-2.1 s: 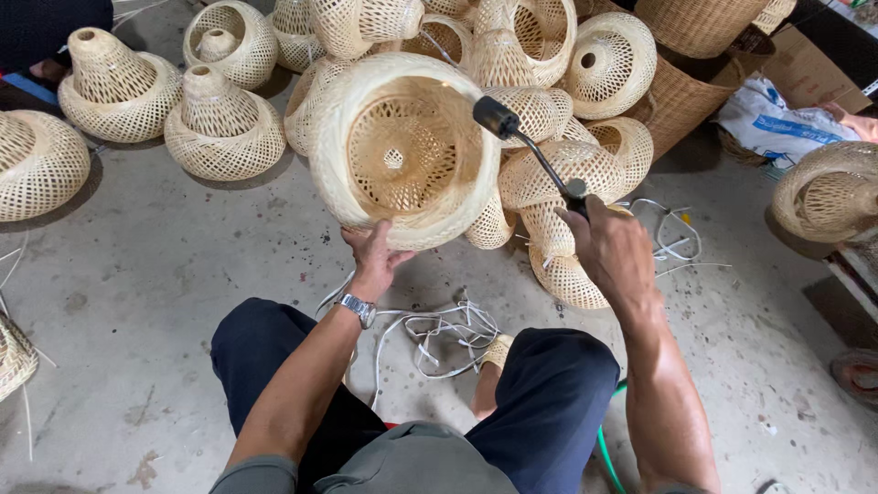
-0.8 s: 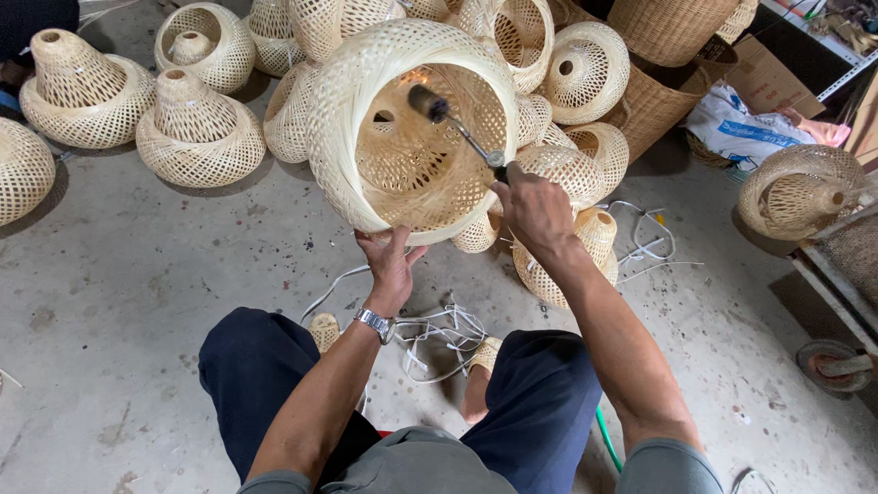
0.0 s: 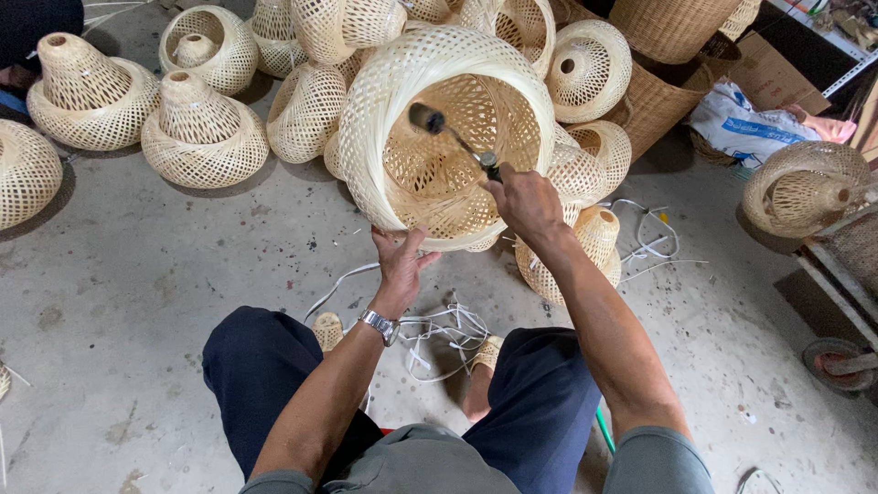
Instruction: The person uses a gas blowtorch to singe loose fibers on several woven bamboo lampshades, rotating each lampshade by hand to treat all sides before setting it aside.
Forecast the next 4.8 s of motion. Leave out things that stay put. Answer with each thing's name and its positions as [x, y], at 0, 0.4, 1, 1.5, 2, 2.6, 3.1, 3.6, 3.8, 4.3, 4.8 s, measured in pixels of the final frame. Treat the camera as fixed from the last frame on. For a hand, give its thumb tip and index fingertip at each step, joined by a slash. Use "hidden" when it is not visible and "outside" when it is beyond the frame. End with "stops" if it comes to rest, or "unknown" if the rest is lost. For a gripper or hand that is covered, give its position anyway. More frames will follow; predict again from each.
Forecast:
gas blowtorch with green hose: [469, 148] [492, 189] [516, 155] [500, 139] [561, 172] [484, 179] [539, 207] [504, 185] [510, 183] [489, 248] [490, 196]
woven bamboo lampshade: [446, 140] [440, 135] [457, 138] [461, 141] [424, 132] [465, 164] [444, 170] [466, 198] [445, 198] [440, 180] [440, 180]
left hand: [422, 229]/[384, 213] [418, 225]/[374, 207] [423, 223]/[385, 202] [419, 220]/[391, 197] [409, 213]/[356, 190] [413, 240]/[411, 231] [421, 236]/[365, 223] [407, 241]/[406, 242] [415, 241]/[396, 249] [412, 244]/[352, 218] [387, 246]/[394, 240]
right hand: [484, 184]/[506, 184] [512, 213]/[534, 214] [529, 193]/[553, 190] [516, 186]/[533, 173] [580, 220]/[600, 220] [519, 224]/[523, 219] [559, 241]/[580, 239] [527, 236]/[536, 227] [535, 237]/[556, 224] [526, 259]/[548, 272] [541, 239]/[542, 248]

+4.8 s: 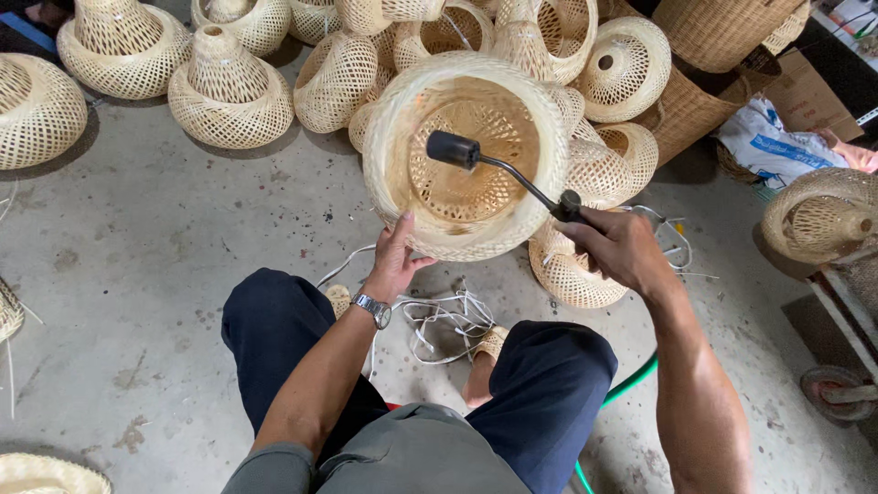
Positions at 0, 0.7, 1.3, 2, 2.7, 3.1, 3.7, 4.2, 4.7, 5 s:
gas blowtorch with green hose: [519, 176] [594, 187] [625, 98] [590, 103] [572, 159] [494, 194] [461, 187] [501, 237] [508, 187] [496, 230]
woven bamboo lampshade: [465, 155] [394, 116] [474, 171] [529, 227] [467, 254] [438, 200] [437, 182] [430, 178] [425, 184] [417, 180]
left hand: [405, 217]/[412, 212] [347, 169]/[310, 159] [413, 211]/[418, 219] [450, 206]/[407, 145] [403, 235]/[408, 248] [397, 223]/[355, 221] [400, 222]/[358, 220] [412, 223]/[347, 218] [406, 226]/[357, 237] [408, 230]/[344, 230]
right hand: [566, 225]/[566, 234] [620, 232]/[626, 266] [571, 183]/[623, 193] [605, 184]/[633, 172] [594, 217]/[611, 220] [525, 235]/[539, 224] [491, 227]/[506, 217] [532, 252]/[545, 251] [533, 232]/[546, 227] [527, 250]/[536, 247]

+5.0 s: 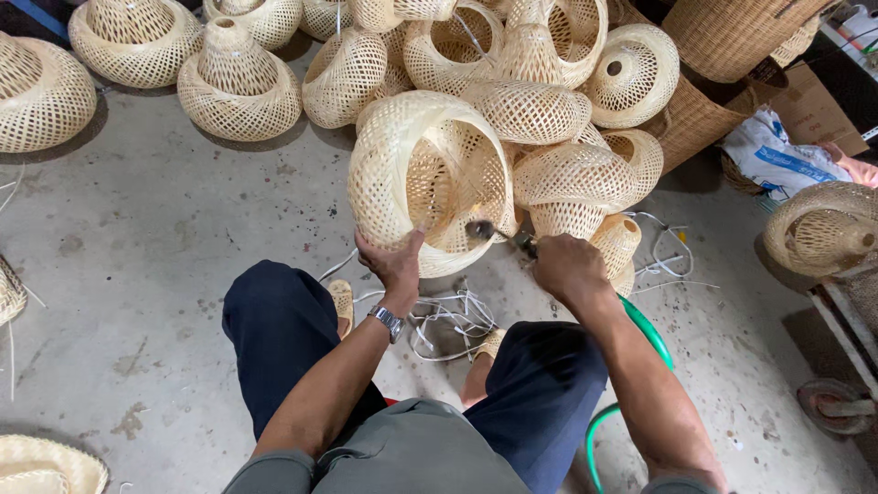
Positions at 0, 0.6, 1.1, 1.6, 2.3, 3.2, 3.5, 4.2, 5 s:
gas blowtorch with green hose: [508, 237] [508, 195] [590, 225] [644, 182] [572, 218] [541, 118] [519, 133] [585, 140] [662, 149]
woven bamboo lampshade: [431, 184] [443, 202] [421, 139] [415, 118] [390, 75] [28, 200] hidden hidden hidden
woven bamboo lampshade: [525, 106] [525, 106] [525, 106] [525, 106] [525, 106] [525, 106] [525, 106] [525, 106] [502, 35]
left hand: [420, 233]/[356, 231] [413, 232]/[371, 241] [369, 183]/[366, 175] [324, 160]/[356, 157] [325, 137]/[374, 129] [117, 281]/[132, 274] outside [362, 223]/[359, 197] [498, 99]/[476, 42]
right hand: [538, 259]/[548, 256] [535, 246]/[553, 237] [619, 282]/[623, 309] [681, 249]/[679, 276] [616, 269]/[621, 293] [506, 131]/[505, 146] [486, 125]/[486, 138] [553, 141]/[549, 144] [634, 196]/[630, 206]

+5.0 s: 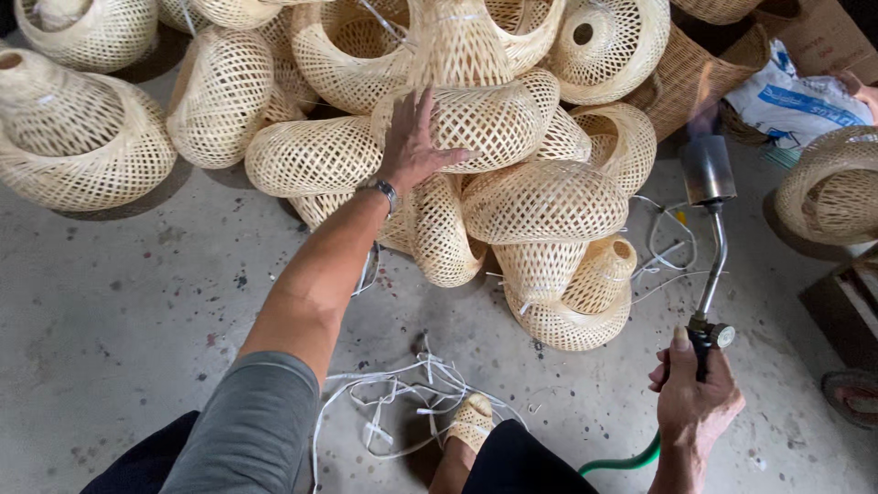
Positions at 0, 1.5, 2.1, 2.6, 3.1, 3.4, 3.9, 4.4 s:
gas blowtorch with green hose: [716, 261] [714, 341] [780, 488] outside [749, 462] [747, 461] [682, 456] [619, 380]
woven bamboo lampshade: [464, 121] [361, 460] outside [238, 439] outside outside outside [340, 491]
left hand: [468, 163]/[428, 85] [250, 209]/[229, 103] [6, 363]/[66, 228] [79, 335]/[127, 234] [57, 357]/[108, 248] [116, 337]/[142, 248] [173, 348]/[181, 270] [230, 363]/[236, 309]
right hand: [680, 334]/[673, 339] [732, 462]/[729, 438] outside outside outside outside outside outside/[681, 463]

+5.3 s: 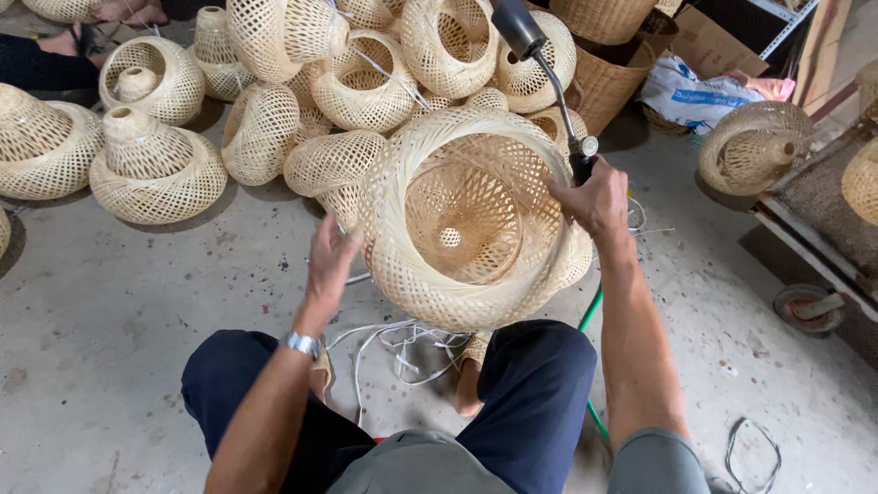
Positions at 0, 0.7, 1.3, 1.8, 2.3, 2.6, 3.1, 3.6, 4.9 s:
gas blowtorch with green hose: [560, 96] [521, 153] [546, 198] [562, 197] [640, 205] [668, 225] [646, 243] [678, 236] [583, 234]
woven bamboo lampshade: [473, 220] [463, 277] [388, 244] [395, 214] [462, 177] [492, 168] [501, 157] [503, 135] [473, 102]
left hand: [360, 231]/[329, 209] [417, 229]/[389, 207] [336, 238]/[300, 206] [330, 224]/[310, 216] [410, 210]/[380, 201] [446, 204]/[424, 200] [473, 197]/[455, 217] [470, 184]/[480, 192] [476, 194]/[450, 186]
right hand: [549, 180]/[581, 180] [540, 217]/[562, 199] [579, 226]/[598, 243] [603, 234]/[626, 264] [668, 250]/[682, 276] [691, 273]/[701, 304] [670, 298]/[681, 326] [687, 285]/[685, 316] [599, 296]/[617, 297]

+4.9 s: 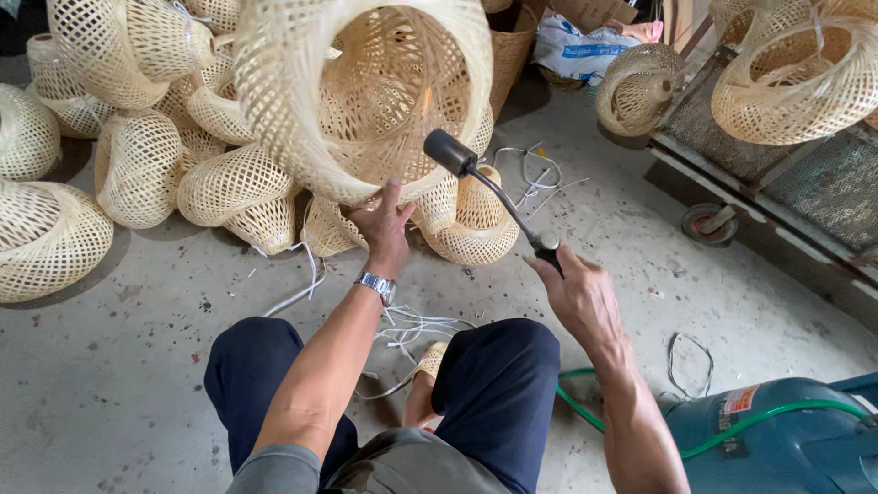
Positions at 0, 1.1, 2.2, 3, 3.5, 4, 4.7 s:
gas blowtorch with green hose: [505, 202] [460, 126] [470, 100] [493, 156] [515, 139] [483, 95] [507, 188]
woven bamboo lampshade: [365, 85] [435, 100] [447, 100] [445, 93] [432, 92] [459, 104] [461, 103]
left hand: [393, 182]/[366, 178] [421, 200]/[374, 187] [414, 192]/[372, 185] [406, 185]/[351, 175] [405, 185]/[346, 171] [410, 183]/[366, 184] [415, 187]/[366, 183]
right hand: [532, 260]/[550, 255] [480, 170]/[502, 157] [491, 167]/[520, 137] [515, 201]/[538, 190] [534, 192]/[565, 177] [505, 157]/[534, 131] [534, 213]/[555, 201]

